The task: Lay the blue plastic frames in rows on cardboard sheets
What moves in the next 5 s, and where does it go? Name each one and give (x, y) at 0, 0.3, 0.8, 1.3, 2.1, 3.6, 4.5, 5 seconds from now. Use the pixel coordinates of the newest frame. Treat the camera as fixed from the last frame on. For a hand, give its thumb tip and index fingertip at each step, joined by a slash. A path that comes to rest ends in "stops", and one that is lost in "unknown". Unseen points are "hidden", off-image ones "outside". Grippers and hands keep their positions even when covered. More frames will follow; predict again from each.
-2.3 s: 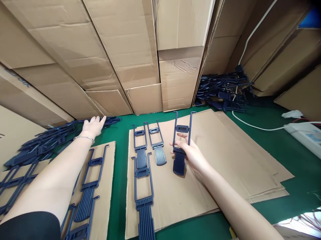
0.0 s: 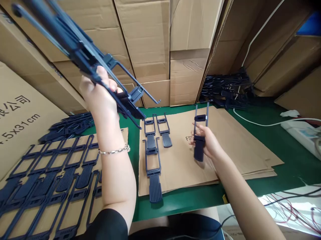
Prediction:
blue plastic frame with ribbed tab: (200, 136) (212, 158) (221, 190) (226, 186) (204, 156) (191, 160) (183, 168) (179, 168)
small bunch of blue plastic frames: (90, 65) (79, 96) (87, 102) (102, 102) (82, 104) hidden (100, 97) (103, 97)
left hand: (98, 69)/(102, 78) (70, 79)/(83, 75) (85, 87)/(94, 87) (103, 89)/(111, 89) (89, 88)/(99, 97) unknown
right hand: (198, 125)/(193, 124) (214, 151)/(201, 142) (224, 179)/(205, 168) (228, 176)/(214, 164) (199, 161)/(202, 148) (193, 149)/(188, 145) (188, 156)/(183, 152) (184, 156)/(180, 149)

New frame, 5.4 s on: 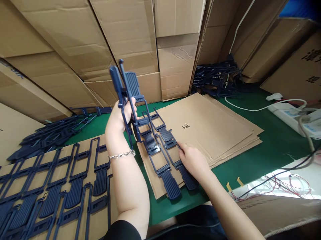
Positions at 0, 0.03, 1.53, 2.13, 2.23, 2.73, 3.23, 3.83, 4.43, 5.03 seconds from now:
small bunch of blue plastic frames: hidden hidden (99, 96) (103, 97) (101, 96) (102, 99) (103, 100) (109, 99) (115, 97) (163, 106)
blue plastic frame with ribbed tab: hidden hidden (197, 101) (193, 118) (192, 116) (186, 116) (173, 121) (173, 121) (171, 121) (174, 122)
right hand: (183, 149)/(177, 143) (182, 149)/(176, 143) (201, 103)/(198, 101) (200, 123)/(196, 123) (201, 120)/(197, 120) (191, 125)/(189, 112) (178, 128)/(177, 119) (178, 130)/(173, 122) (175, 129)/(172, 118) (177, 116)/(168, 114)

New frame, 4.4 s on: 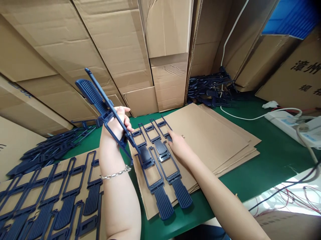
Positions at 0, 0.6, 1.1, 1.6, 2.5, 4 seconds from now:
small bunch of blue plastic frames: (108, 117) (154, 122) (159, 125) hidden hidden hidden
blue plastic frame with ribbed tab: hidden hidden hidden (174, 128) (192, 161) (191, 163)
blue plastic frame with ribbed tab: hidden hidden hidden (156, 127) (113, 123) (152, 130)
left hand: (124, 105)/(129, 110) (145, 121)/(150, 123) (157, 122)/(160, 126) (159, 121)/(160, 126) (115, 116)/(120, 122) (144, 130)/(150, 118)
right hand: (170, 141)/(167, 130) (168, 131)/(160, 129) (162, 145)/(160, 137) (177, 131)/(177, 137) (190, 172)/(192, 177) (185, 161)/(189, 147)

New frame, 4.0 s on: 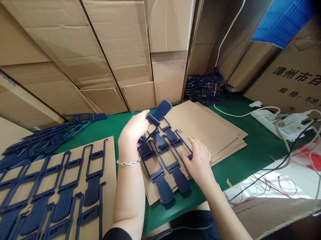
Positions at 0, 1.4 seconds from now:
blue plastic frame with ribbed tab: (152, 123) (185, 123)
left hand: (145, 122)/(150, 112) (138, 114)/(133, 109)
right hand: (184, 151)/(187, 138) (189, 129)/(190, 122)

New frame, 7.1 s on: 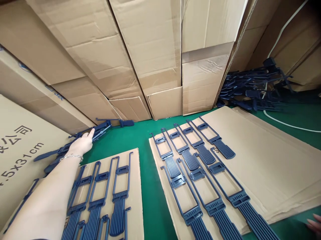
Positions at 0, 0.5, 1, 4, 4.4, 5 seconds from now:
tangled bunch of blue plastic frames: (83, 139) (73, 138) (70, 133) hidden (151, 104) (161, 112)
left hand: (89, 140)/(92, 128) (83, 135)/(93, 123) (83, 133)/(84, 116) unknown

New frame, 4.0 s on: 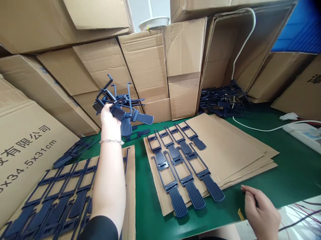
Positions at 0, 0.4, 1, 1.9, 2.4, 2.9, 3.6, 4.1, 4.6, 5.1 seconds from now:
tangled bunch of blue plastic frames: hidden (145, 110) (152, 116) (156, 119) (160, 120) (162, 123) (161, 123) (145, 117) (138, 116) (145, 115)
blue plastic frame with ribbed tab: hidden hidden hidden (169, 118) (173, 119) (177, 119) (180, 115) (195, 107) (220, 141) (231, 169)
right hand: (248, 193)/(242, 189) (248, 192)/(243, 188) (247, 190)/(241, 187) (170, 113)/(168, 121) (173, 117)/(173, 120) (177, 116)/(176, 118) (183, 112)/(180, 114) (197, 112)/(194, 110) (221, 149)/(224, 147) (228, 174)/(234, 163)

